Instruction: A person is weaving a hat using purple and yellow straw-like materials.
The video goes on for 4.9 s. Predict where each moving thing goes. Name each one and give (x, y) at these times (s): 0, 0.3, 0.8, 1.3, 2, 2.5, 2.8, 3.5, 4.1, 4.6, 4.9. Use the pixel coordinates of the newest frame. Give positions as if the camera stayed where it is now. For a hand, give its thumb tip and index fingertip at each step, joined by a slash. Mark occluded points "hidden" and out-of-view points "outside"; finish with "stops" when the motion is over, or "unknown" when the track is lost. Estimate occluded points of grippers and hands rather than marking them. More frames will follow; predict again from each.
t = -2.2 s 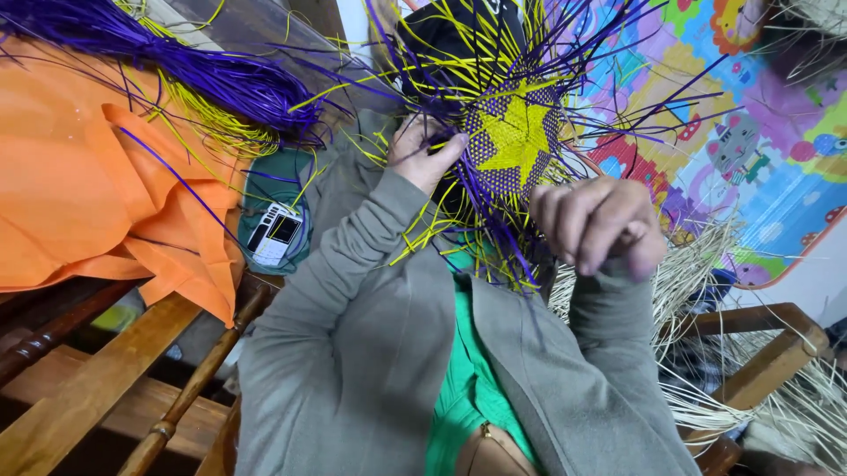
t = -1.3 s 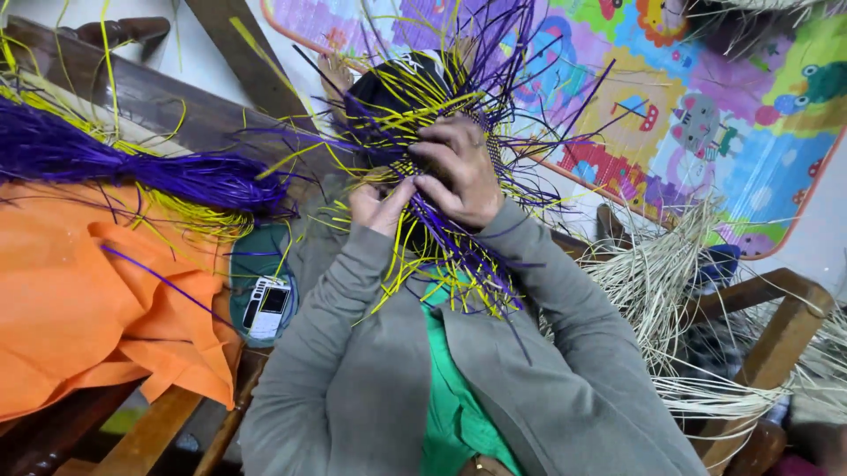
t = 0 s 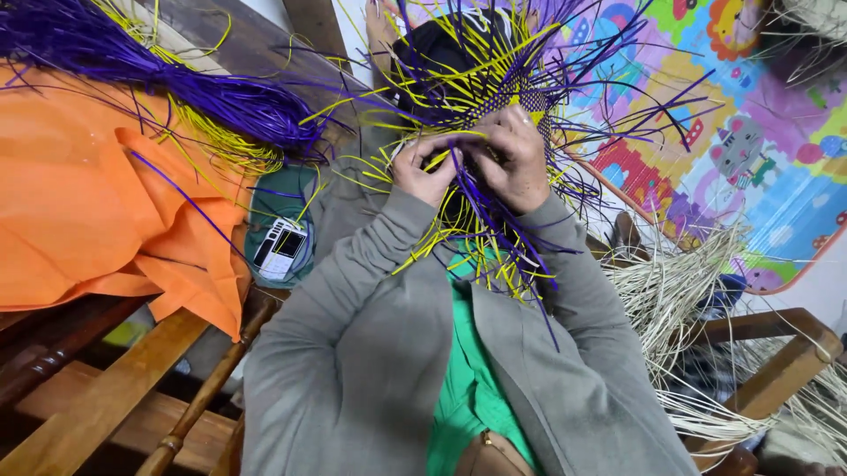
left hand: (458, 152)/(454, 143) (456, 148)/(448, 146) (446, 152)/(442, 151) (438, 150)/(441, 146) (446, 147)/(444, 154) (449, 144)/(456, 145) (451, 151)/(450, 152) (453, 138)/(454, 141) (446, 143)/(448, 136) (465, 132)/(458, 133) (472, 124)/(453, 142)
right hand: (465, 142)/(466, 135) (457, 169)/(463, 162) (408, 220)/(403, 217) (491, 151)/(483, 143) (455, 136)/(456, 123) (466, 155)/(459, 147) (457, 138)/(455, 131) (465, 145)/(462, 147) (455, 134)/(460, 129) (476, 143)/(474, 147) (470, 131)/(467, 122)

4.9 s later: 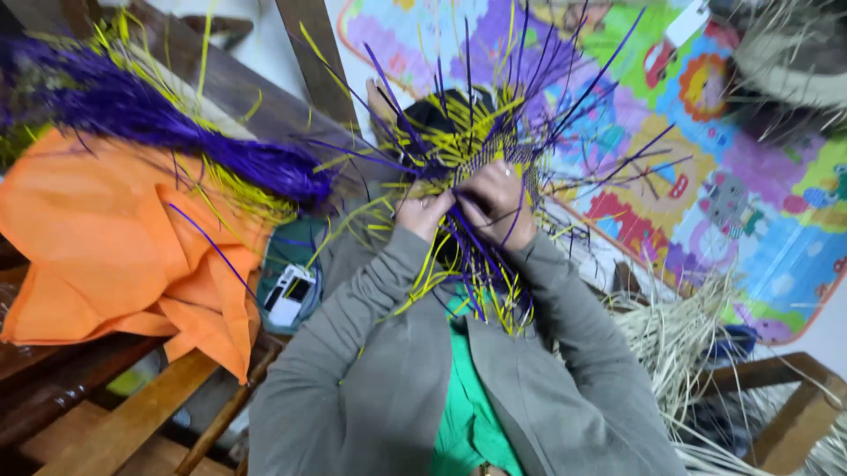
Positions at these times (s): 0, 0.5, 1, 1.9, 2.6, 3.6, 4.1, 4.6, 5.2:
purple and yellow woven straw hat: (492, 182) (493, 179) (489, 181) (478, 203) (496, 203) (492, 182) (490, 175) (502, 173) (505, 176)
left hand: (463, 192)/(447, 207) (458, 194)/(449, 194) (452, 193)/(447, 186) (432, 210)/(425, 205) (457, 204)/(448, 205) (441, 190)/(441, 184) (437, 186)/(434, 195) (449, 195)/(450, 196) (457, 198)/(454, 193)
right hand: (460, 198)/(458, 190) (454, 193)/(455, 184) (453, 191)/(452, 179) (406, 265)/(398, 261) (409, 246)/(406, 245) (433, 240)/(429, 240) (475, 193)/(473, 182) (465, 184)/(464, 178) (462, 186)/(462, 180)

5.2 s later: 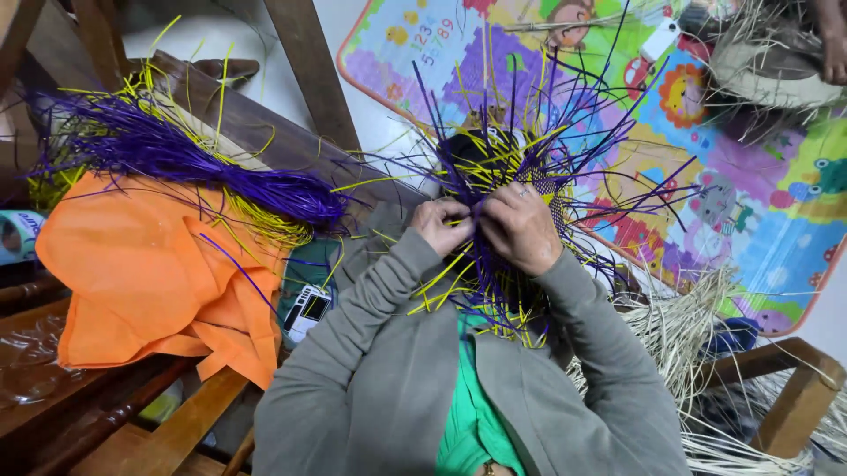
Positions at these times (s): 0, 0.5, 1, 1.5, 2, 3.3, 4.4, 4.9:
right hand: (479, 216)/(480, 211) (491, 225)/(483, 223) (483, 213)/(482, 211) (477, 216)/(479, 211) (468, 203)/(465, 202) (494, 237)/(496, 250) (474, 210)/(484, 207) (426, 272)/(429, 268)

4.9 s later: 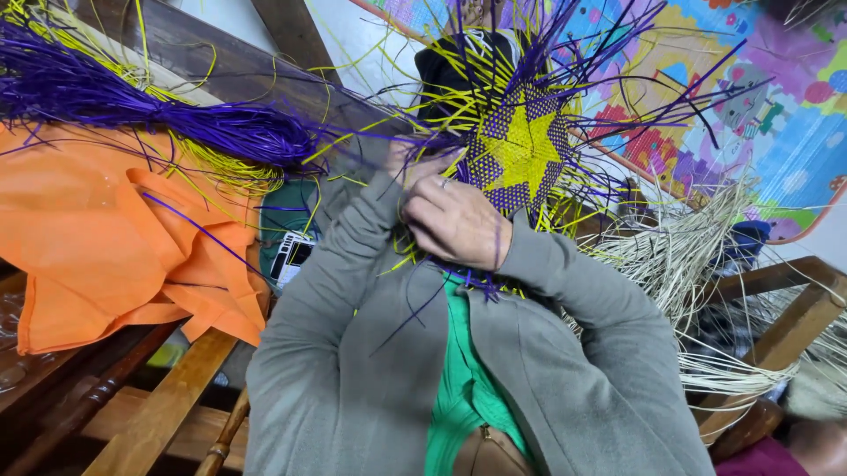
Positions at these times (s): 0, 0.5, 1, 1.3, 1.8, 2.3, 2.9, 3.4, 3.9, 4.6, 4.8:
purple and yellow woven straw hat: (519, 145) (524, 145) (521, 136) (517, 131) stops
left hand: (457, 146)/(452, 147) (462, 152)/(456, 142) (459, 151)/(459, 137) (458, 150)/(459, 144) (453, 155)/(454, 157) (456, 152)/(460, 148) (460, 150)/(458, 146) (462, 147)/(461, 146) (458, 145)/(455, 147) (475, 148)/(463, 140) (470, 147)/(460, 142)
right hand: (412, 223)/(416, 217) (389, 255)/(389, 249) (492, 172)/(483, 166) (485, 156)/(478, 143) (458, 142)/(460, 133) (475, 154)/(470, 159) (469, 138)/(468, 132) (476, 143)/(472, 145) (471, 137)/(472, 132) (483, 145)/(472, 140) (477, 141)/(470, 130)

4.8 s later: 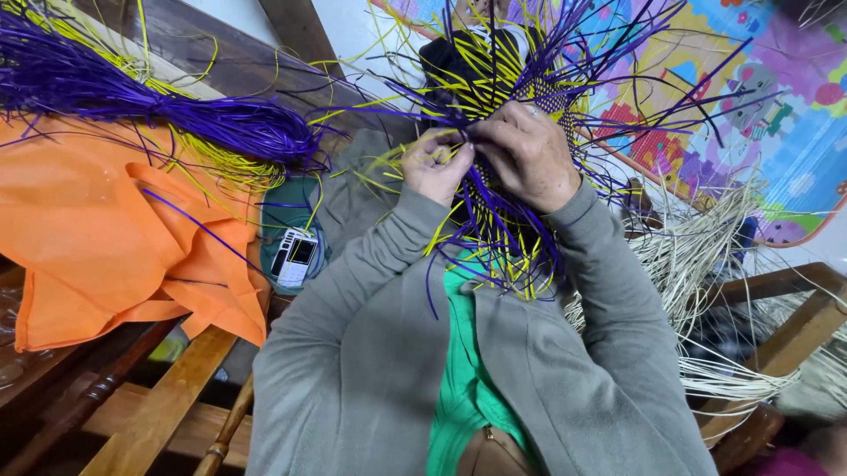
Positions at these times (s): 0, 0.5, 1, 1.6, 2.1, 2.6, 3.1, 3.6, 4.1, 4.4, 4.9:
left hand: (472, 145)/(462, 140) (466, 143)/(457, 139) (456, 153)/(452, 150) (449, 142)/(448, 143) (452, 147)/(454, 148) (453, 144)/(460, 144) (451, 145)/(447, 146) (449, 140)/(450, 147) (454, 145)/(448, 152) (453, 141)/(451, 147) (454, 142)/(454, 146)
right hand: (480, 140)/(473, 129) (484, 157)/(482, 151) (436, 200)/(420, 184) (499, 143)/(491, 129) (464, 134)/(464, 129) (469, 150)/(468, 151) (459, 128)/(459, 126) (470, 138)/(460, 146) (459, 126)/(460, 126) (457, 125)/(454, 120) (468, 155)/(474, 151)

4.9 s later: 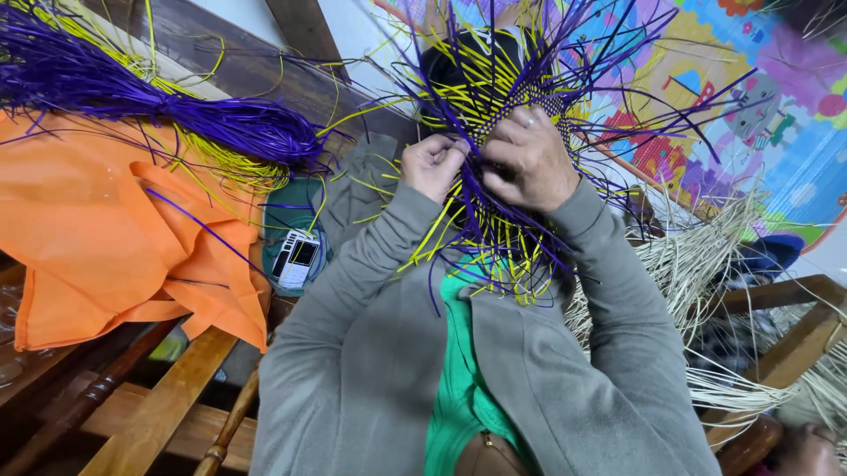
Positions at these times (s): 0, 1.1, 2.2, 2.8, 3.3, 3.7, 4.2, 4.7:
right hand: (477, 161)/(484, 158) (457, 178)/(453, 177) (496, 185)/(484, 172) (476, 144)/(470, 142) (468, 157)/(471, 154) (472, 151)/(467, 150) (467, 143)/(470, 136) (476, 150)/(475, 142)

